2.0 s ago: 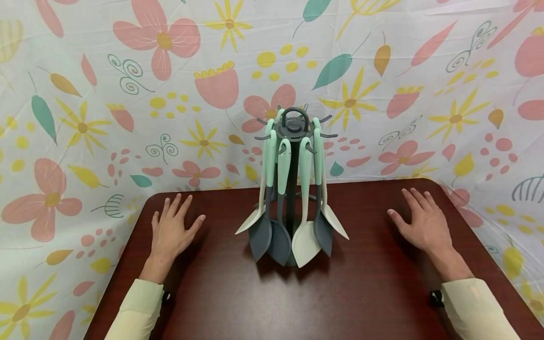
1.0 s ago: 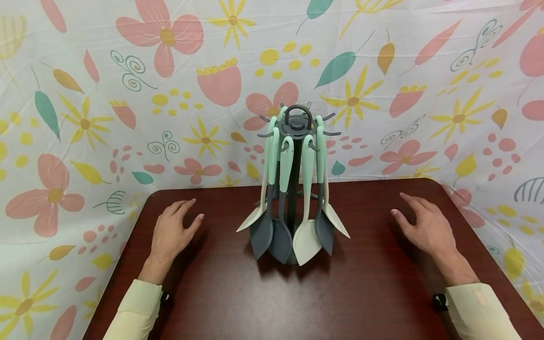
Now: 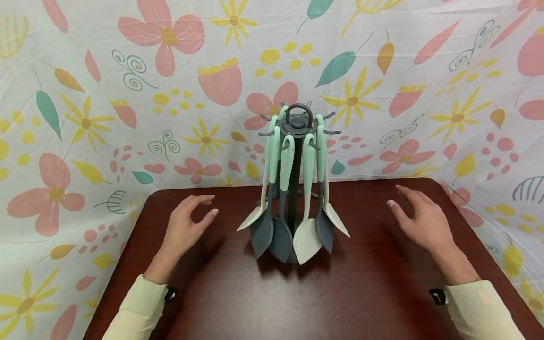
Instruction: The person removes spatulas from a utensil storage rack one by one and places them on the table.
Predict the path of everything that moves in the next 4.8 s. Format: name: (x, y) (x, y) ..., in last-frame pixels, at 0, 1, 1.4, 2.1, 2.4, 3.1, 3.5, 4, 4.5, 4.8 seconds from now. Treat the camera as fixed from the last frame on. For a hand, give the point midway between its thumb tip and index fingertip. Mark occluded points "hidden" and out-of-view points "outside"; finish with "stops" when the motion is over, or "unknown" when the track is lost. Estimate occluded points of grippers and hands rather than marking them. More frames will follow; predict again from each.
left hand: (224, 204) (242, 202) (253, 199) (263, 195) (266, 195) (272, 195) (277, 194) (280, 195) (283, 195) (287, 194)
right hand: (403, 194) (385, 185) (378, 184) (367, 183) (363, 186) (348, 190) (339, 192) (335, 194) stops

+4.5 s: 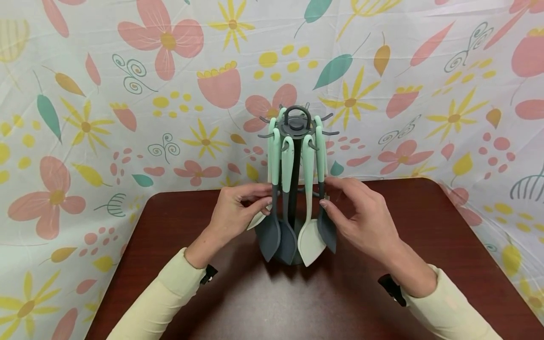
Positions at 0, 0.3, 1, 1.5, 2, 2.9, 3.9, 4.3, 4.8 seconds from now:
left hand: (283, 196) (286, 195) (294, 194) (295, 196) (297, 200) stops

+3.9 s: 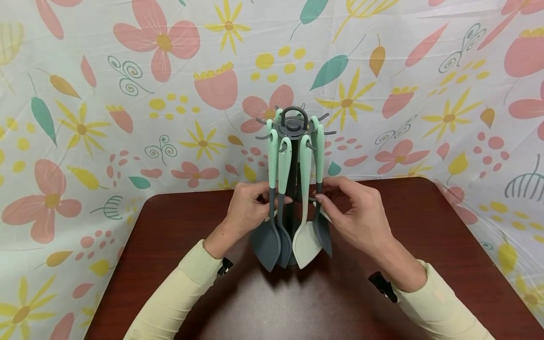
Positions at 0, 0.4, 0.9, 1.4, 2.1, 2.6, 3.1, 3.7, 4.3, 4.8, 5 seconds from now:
dark gray spatula with mint handle: (319, 192) (319, 191) (321, 192) (324, 192) (328, 193) (331, 195) (334, 197) (339, 200) (348, 199) (352, 199) (352, 201)
right hand: (327, 192) (328, 193) (329, 193) (332, 194) (335, 196) (338, 199) (339, 201) (345, 203) (355, 201) (359, 201) (361, 203)

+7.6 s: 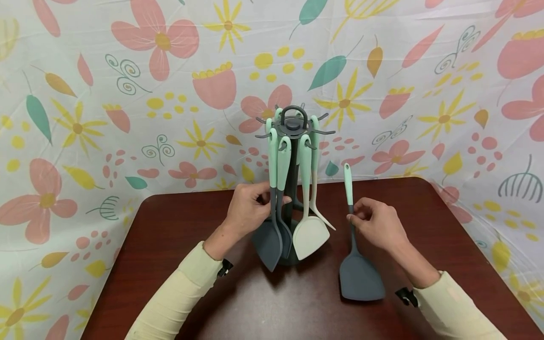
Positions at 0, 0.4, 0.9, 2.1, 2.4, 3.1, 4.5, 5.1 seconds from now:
dark gray spatula with mint handle: (352, 226) (353, 230) (354, 234) (354, 236) (354, 237) stops
right hand: (360, 215) (359, 219) (360, 224) (360, 228) (361, 228) (360, 230) (364, 214) (361, 195)

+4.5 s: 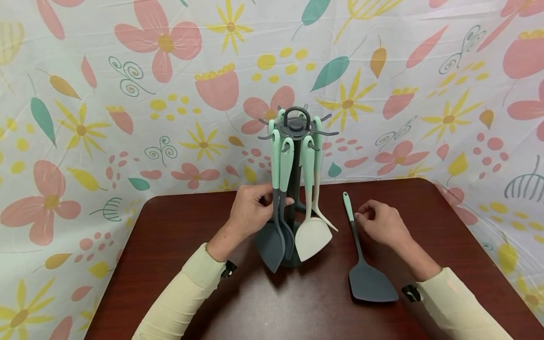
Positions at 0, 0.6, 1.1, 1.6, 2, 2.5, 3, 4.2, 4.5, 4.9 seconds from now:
right hand: (367, 215) (365, 196) (355, 192) (346, 190) (337, 190) (329, 189) stops

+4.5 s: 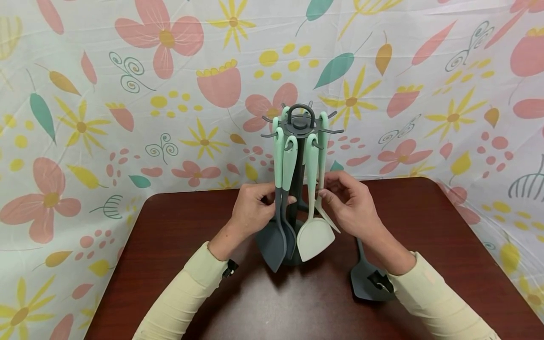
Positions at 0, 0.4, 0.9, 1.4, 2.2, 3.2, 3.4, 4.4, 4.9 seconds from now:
cream spatula with mint handle: (322, 178) (323, 177) (325, 176) (327, 174) (333, 173) (345, 174) (346, 175) (356, 186) (358, 193)
right hand: (328, 187) (329, 186) (331, 185) (333, 184) (338, 183) (350, 185) (351, 186) (362, 192) (366, 197)

